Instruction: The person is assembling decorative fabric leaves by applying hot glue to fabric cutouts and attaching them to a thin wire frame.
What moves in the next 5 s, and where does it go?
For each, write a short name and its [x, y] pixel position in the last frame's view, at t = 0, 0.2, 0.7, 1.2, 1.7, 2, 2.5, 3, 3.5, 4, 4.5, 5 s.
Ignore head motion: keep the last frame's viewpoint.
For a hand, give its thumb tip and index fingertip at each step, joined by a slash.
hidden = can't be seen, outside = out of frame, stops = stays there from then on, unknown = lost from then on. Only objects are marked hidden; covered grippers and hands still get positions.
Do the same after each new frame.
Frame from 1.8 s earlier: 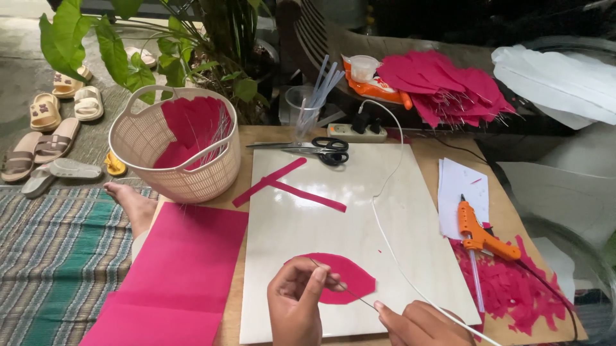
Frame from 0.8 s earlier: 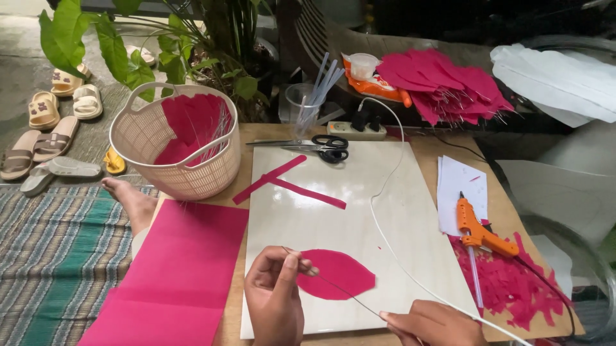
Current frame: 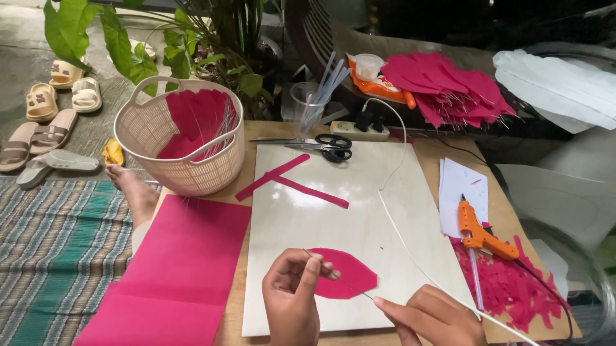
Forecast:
thin metal wire: [346, 283] [346, 284] [344, 285] [343, 275] [350, 279] [350, 276] [352, 278] [386, 308] [375, 339] [400, 290] [356, 272] [356, 268]
pink fabric leaf cutout: [336, 272] [336, 272] [336, 272] [336, 272] [336, 272] [336, 272] [336, 272] [336, 272] [336, 272] [337, 273] [355, 265] [358, 264]
left hand: [320, 263]/[320, 263] [319, 261]/[319, 263] [315, 263]/[316, 264] [289, 248]/[293, 246] [297, 251]/[300, 251] [299, 253]/[299, 253] [295, 251]/[299, 251] [356, 275]/[365, 277] [359, 304]/[363, 307] [327, 299]/[318, 281] [341, 278]/[335, 264] [342, 279]/[333, 262]
right hand: [390, 317]/[377, 305] [392, 318]/[377, 306] [390, 314]/[375, 306] [407, 314]/[395, 301] [411, 309]/[405, 296] [403, 301]/[399, 296] [399, 301]/[401, 295] [387, 313]/[383, 305] [375, 339]/[376, 340] [409, 296]/[408, 292] [397, 299]/[393, 294] [392, 296]/[390, 290]

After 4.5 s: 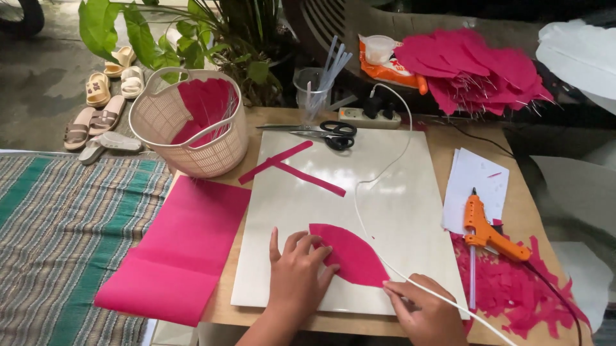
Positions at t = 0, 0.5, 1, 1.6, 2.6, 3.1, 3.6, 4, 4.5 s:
orange hot glue gun: [484, 233] [484, 233] [484, 233] [484, 233] [484, 233] [484, 233] [481, 231] [488, 227] [533, 227]
left hand: [334, 267]/[330, 253] [335, 268]/[328, 250] [334, 271]/[336, 239] [335, 269]/[336, 246] [360, 284]/[335, 243] stops
right hand: [392, 294]/[388, 288] [387, 290]/[385, 284] [385, 291]/[381, 285] [394, 302]/[388, 292] [378, 332]/[372, 302] [525, 276]/[529, 238] [499, 254]/[497, 224] [502, 251]/[506, 225] [521, 247]/[543, 226]

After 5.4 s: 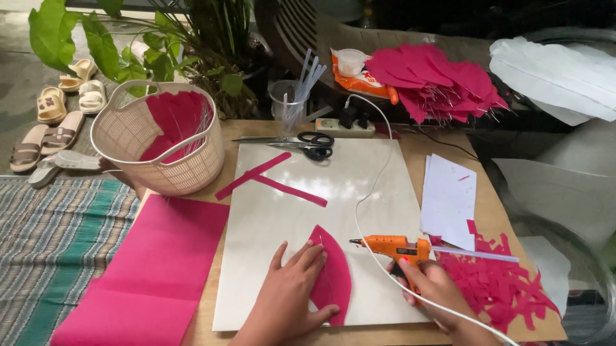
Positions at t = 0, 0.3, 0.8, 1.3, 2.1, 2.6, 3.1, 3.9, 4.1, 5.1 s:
orange hot glue gun: [400, 249] [375, 242] [358, 246] [350, 251] [354, 251] [354, 249] [356, 249] [356, 248] [355, 248] [444, 238]
right hand: [403, 263]/[392, 269] [378, 257]/[372, 266] [364, 257]/[368, 271] [357, 264]/[360, 263] [361, 263]/[367, 267] [362, 261]/[368, 263] [364, 261]/[369, 260] [365, 259]/[370, 260] [365, 260]/[369, 262] [469, 257]/[458, 230]

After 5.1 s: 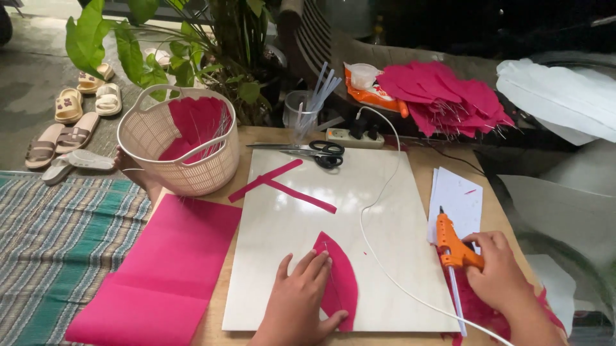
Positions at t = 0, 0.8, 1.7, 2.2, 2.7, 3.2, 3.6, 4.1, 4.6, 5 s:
thin metal wire: [337, 289] [318, 286] [333, 282] stops
pink fabric leaf cutout: [337, 282] [314, 275] [322, 279] [317, 281] stops
narrow pink fabric strip: [301, 196] [301, 196] [326, 196] [346, 273] [320, 274] [320, 277] stops
left hand: [347, 312]/[329, 262] [329, 303]/[297, 261] [356, 314]/[301, 275] [354, 320]/[302, 276] [352, 322]/[306, 277] [319, 310]/[301, 282] [303, 303]/[290, 267] stops
right hand: [477, 270]/[466, 243] [330, 254]/[314, 240] [332, 199]/[333, 199] [337, 266]/[334, 264] [316, 267]/[313, 267] [317, 270]/[315, 271] [317, 270]/[314, 270] [317, 271]/[314, 272] [316, 275]/[314, 276] [317, 276]/[314, 278]

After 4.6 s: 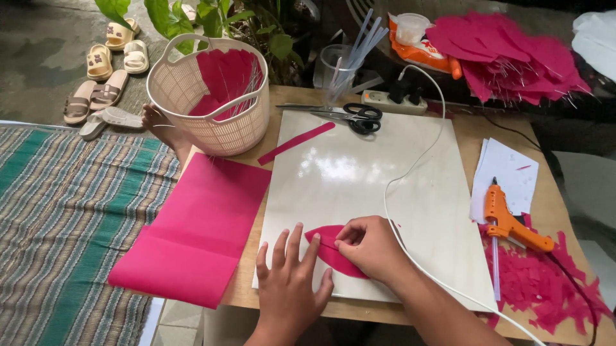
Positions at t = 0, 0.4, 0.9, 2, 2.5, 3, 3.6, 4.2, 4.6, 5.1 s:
pink fabric leaf cutout: [338, 254] [338, 254] [338, 254] [338, 254] [360, 242] [369, 240] stops
narrow pink fabric strip: [346, 250] [345, 250] [348, 252] [368, 255] [377, 252] [380, 259] [376, 261] [374, 258] stops
left hand: [327, 270]/[312, 237] [330, 271]/[313, 236] [330, 269]/[315, 236] [328, 270]/[316, 232] [327, 258]/[307, 221] [354, 240]/[346, 222] [364, 249]/[355, 216] [367, 252]/[353, 215] [368, 254]/[352, 215] [362, 246]/[351, 216]
right hand: [341, 246]/[339, 246] [342, 246]/[339, 248] [350, 248]/[346, 245] [397, 264]/[387, 258] [401, 268]/[392, 264] [398, 268]/[393, 262] [395, 291]/[382, 266] [394, 284]/[379, 268] [390, 289]/[380, 274] [388, 287]/[380, 273]

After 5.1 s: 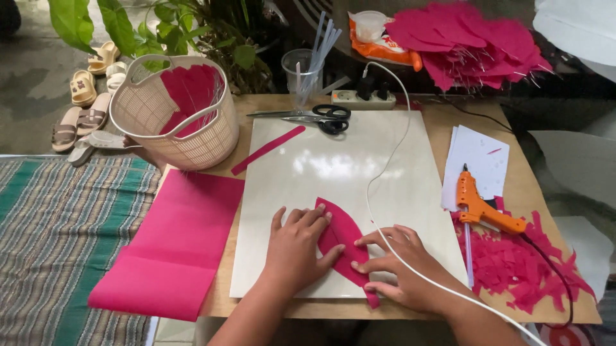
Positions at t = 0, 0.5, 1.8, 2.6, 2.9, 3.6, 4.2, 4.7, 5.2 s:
orange hot glue gun: [477, 209] [477, 209] [477, 209] [480, 205] [477, 206] [497, 194] [542, 248] [421, 284] [372, 224]
narrow pink fabric strip: [350, 259] [349, 257] [330, 199] [308, 176] stops
left hand: [339, 248]/[327, 218] [335, 237]/[325, 217] [329, 242]/[316, 218] [328, 242]/[325, 207] [328, 241]/[325, 208] [328, 239]/[325, 206] [326, 241]/[324, 206] [327, 239]/[323, 206] [336, 240]/[321, 209]
right hand: [365, 287]/[359, 274] [369, 290]/[360, 275] [337, 179]/[335, 184] [516, 233]/[503, 214] [486, 227]/[488, 196] [510, 214]/[506, 189] [552, 281]/[540, 260] [439, 307]/[418, 288] [377, 240]/[379, 244]

